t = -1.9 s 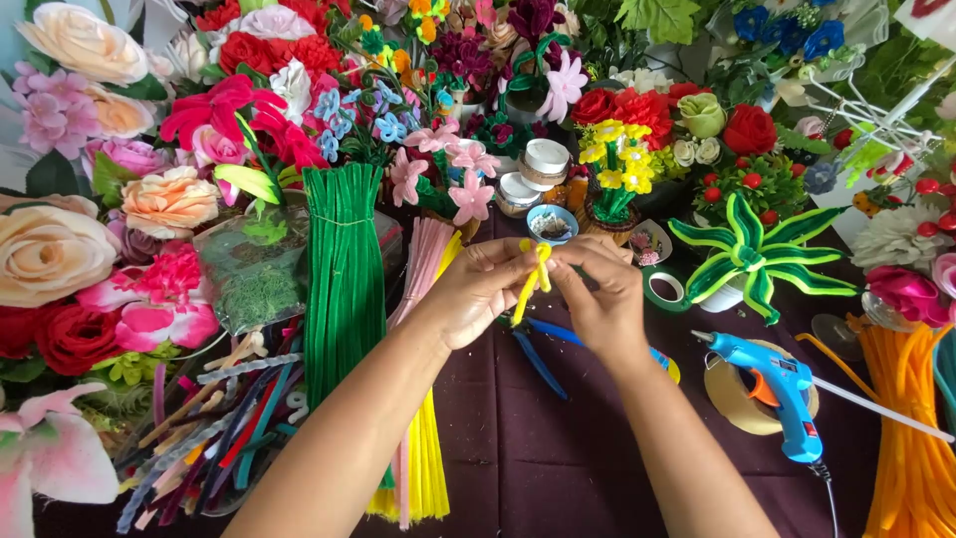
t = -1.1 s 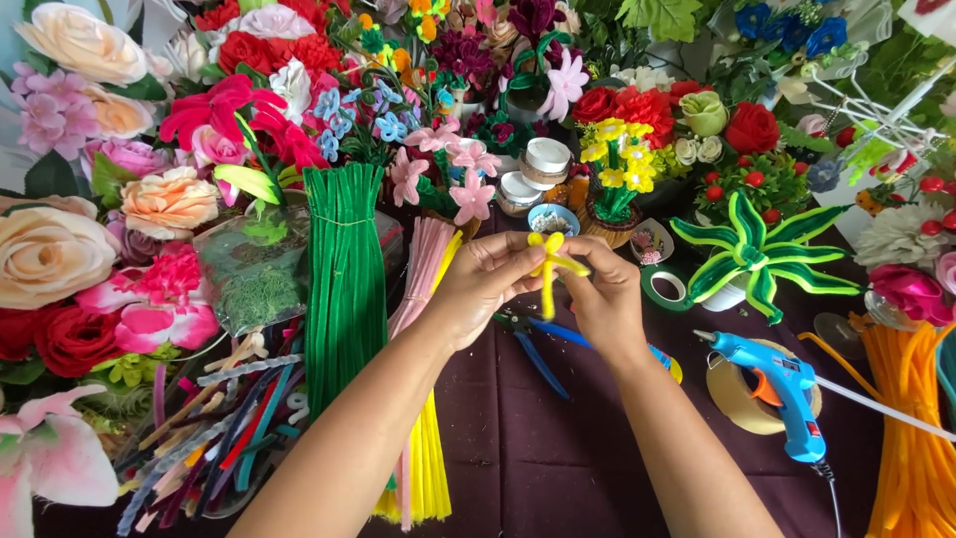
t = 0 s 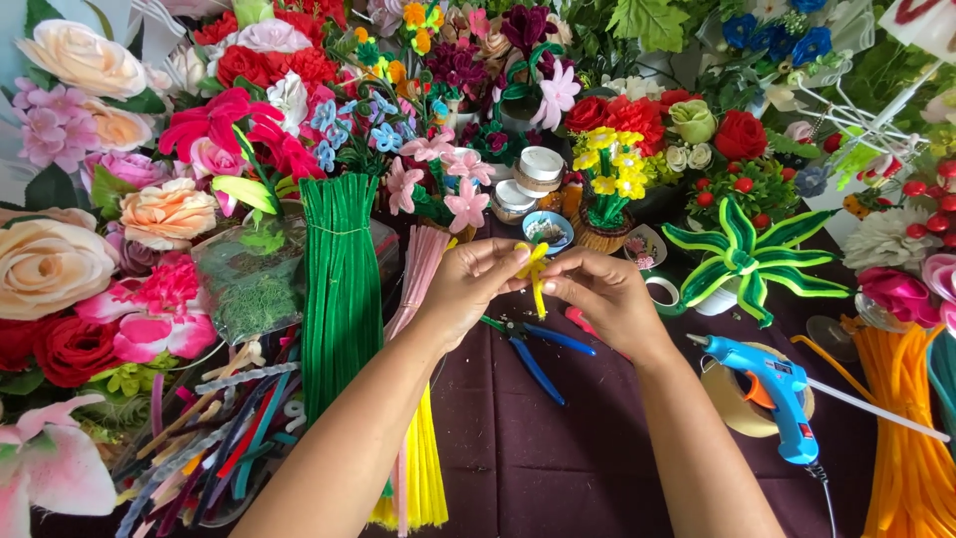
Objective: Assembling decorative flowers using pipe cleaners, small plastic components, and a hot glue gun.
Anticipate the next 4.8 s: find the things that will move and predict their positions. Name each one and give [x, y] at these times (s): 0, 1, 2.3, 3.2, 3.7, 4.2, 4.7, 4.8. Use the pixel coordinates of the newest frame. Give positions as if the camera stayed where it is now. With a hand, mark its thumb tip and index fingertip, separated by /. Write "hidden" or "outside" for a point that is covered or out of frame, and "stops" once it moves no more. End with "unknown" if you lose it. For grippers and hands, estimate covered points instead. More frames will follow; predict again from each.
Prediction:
yellow pipe-cleaner flower with green stem: [535, 265] [533, 255] [532, 257] [531, 265] [535, 285] [532, 283] [541, 257] [542, 257]
left hand: [531, 255]/[534, 248] [538, 255]/[538, 240] [535, 257]/[537, 251] [529, 266]/[530, 260] [533, 287]/[535, 285] [527, 288]/[530, 286] [548, 264]/[547, 251] [546, 262]/[545, 250]
right hand: [541, 286]/[539, 277] [529, 270]/[536, 260] [540, 265]/[543, 259] [551, 264]/[544, 263] [544, 295]/[539, 299] [541, 291]/[548, 305] [552, 259]/[548, 266] [550, 262]/[546, 271]

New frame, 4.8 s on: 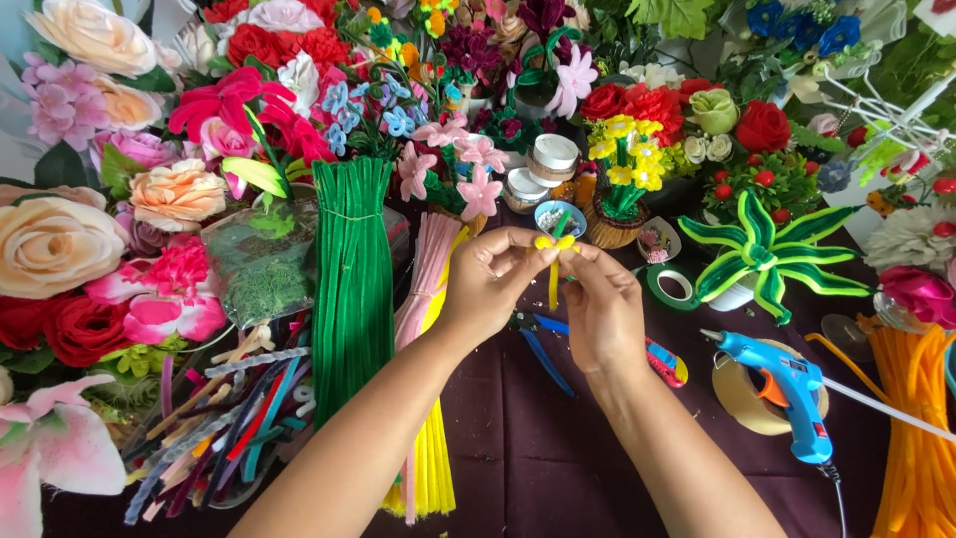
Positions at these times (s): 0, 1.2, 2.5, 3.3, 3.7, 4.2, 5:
left hand: [560, 252]/[559, 240] [553, 266]/[552, 253] [549, 243]/[547, 230] [544, 240]/[542, 239] [542, 242]/[537, 239] [549, 241]/[545, 230] [551, 250]/[551, 238]
right hand: [564, 252]/[560, 261] [567, 243]/[564, 254] [546, 247]/[550, 273] [529, 257]/[535, 257] [539, 252]/[538, 267] [540, 247]/[541, 262] [601, 232]/[599, 214]

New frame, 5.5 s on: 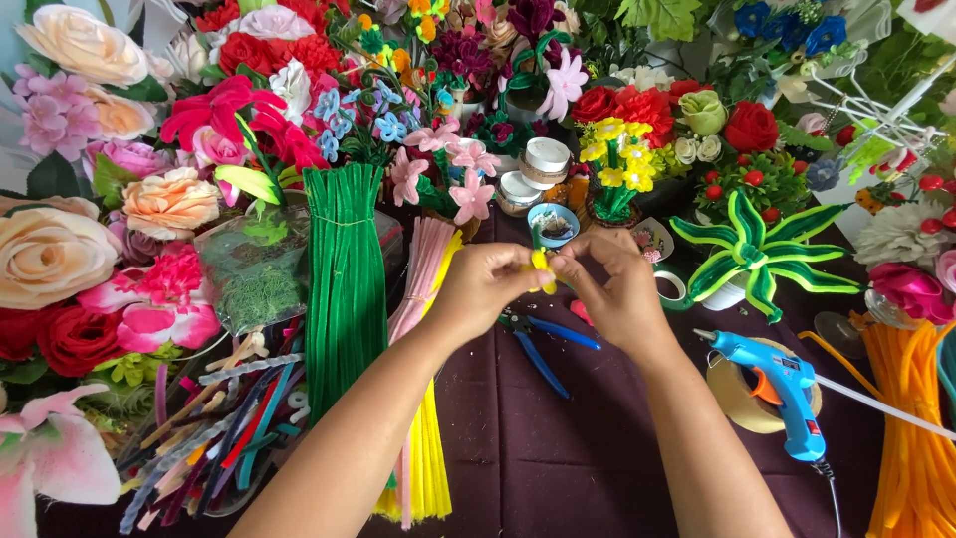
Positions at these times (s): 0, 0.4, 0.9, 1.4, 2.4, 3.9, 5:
left hand: [551, 276]/[552, 267] [550, 265]/[553, 264] [551, 281]/[547, 274] [538, 269]/[541, 261] [542, 265]/[548, 250] [538, 253]/[544, 249] [542, 256]/[548, 248]

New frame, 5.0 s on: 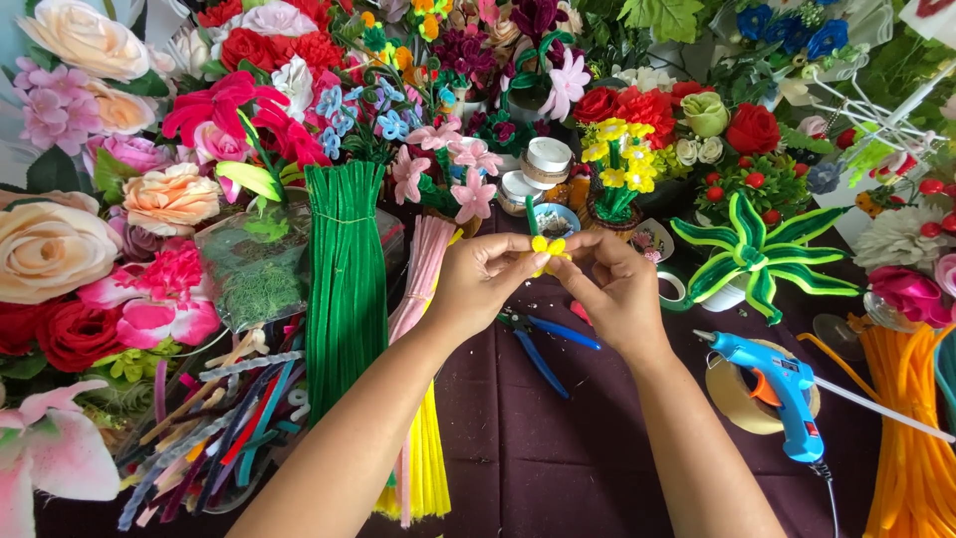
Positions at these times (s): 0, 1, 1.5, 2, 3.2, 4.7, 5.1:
right hand: [547, 261]/[553, 247] [559, 260]/[557, 258] [560, 257]/[557, 259] [561, 260]/[559, 270] [559, 263]/[554, 264] stops

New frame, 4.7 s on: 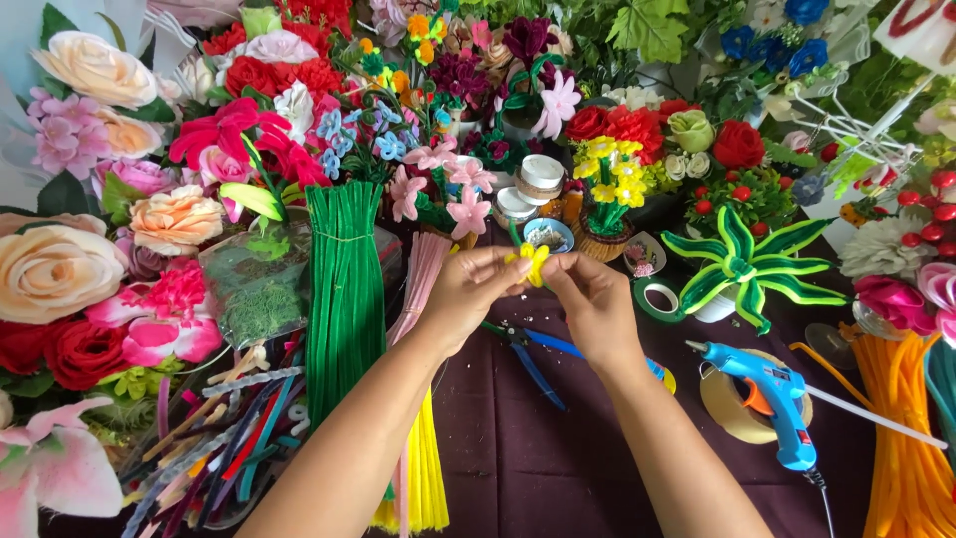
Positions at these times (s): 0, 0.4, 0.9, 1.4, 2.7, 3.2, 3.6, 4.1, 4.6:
left hand: [531, 263]/[535, 258] [533, 265]/[531, 260] [531, 264]/[531, 263] [534, 271]/[532, 263] [532, 277]/[538, 265] [535, 273]/[539, 255] [532, 278]/[532, 258] [535, 276]/[527, 246] [535, 281]/[527, 226]
right hand: [543, 267]/[538, 282] [544, 273]/[545, 279] [545, 259]/[541, 286] [541, 260]/[542, 267] [551, 262]/[549, 270] [550, 259]/[541, 269] [542, 265]/[547, 259] [550, 261]/[547, 271] [558, 258]/[554, 264]

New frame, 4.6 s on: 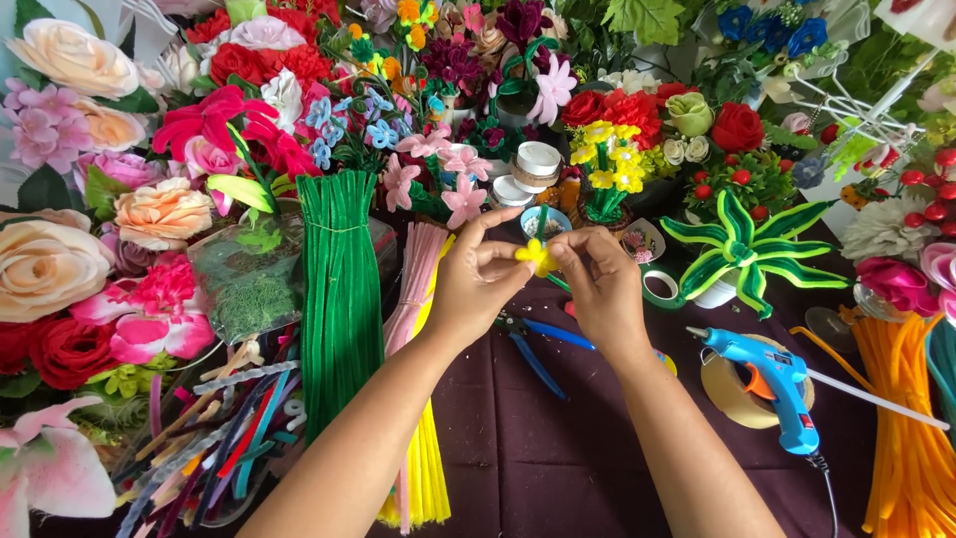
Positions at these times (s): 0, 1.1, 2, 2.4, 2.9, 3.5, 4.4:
left hand: [533, 268]/[524, 211] [527, 279]/[520, 212] [531, 261]/[533, 245] [531, 255]/[532, 241] [539, 271]/[538, 252] [539, 272]/[537, 252] [534, 256]/[536, 243]
right hand: [555, 244]/[551, 250] [541, 255]/[542, 263] [551, 251]/[544, 256] [549, 250]/[543, 255] [549, 244]/[547, 243] [537, 264]/[542, 253] [535, 254]/[538, 251]

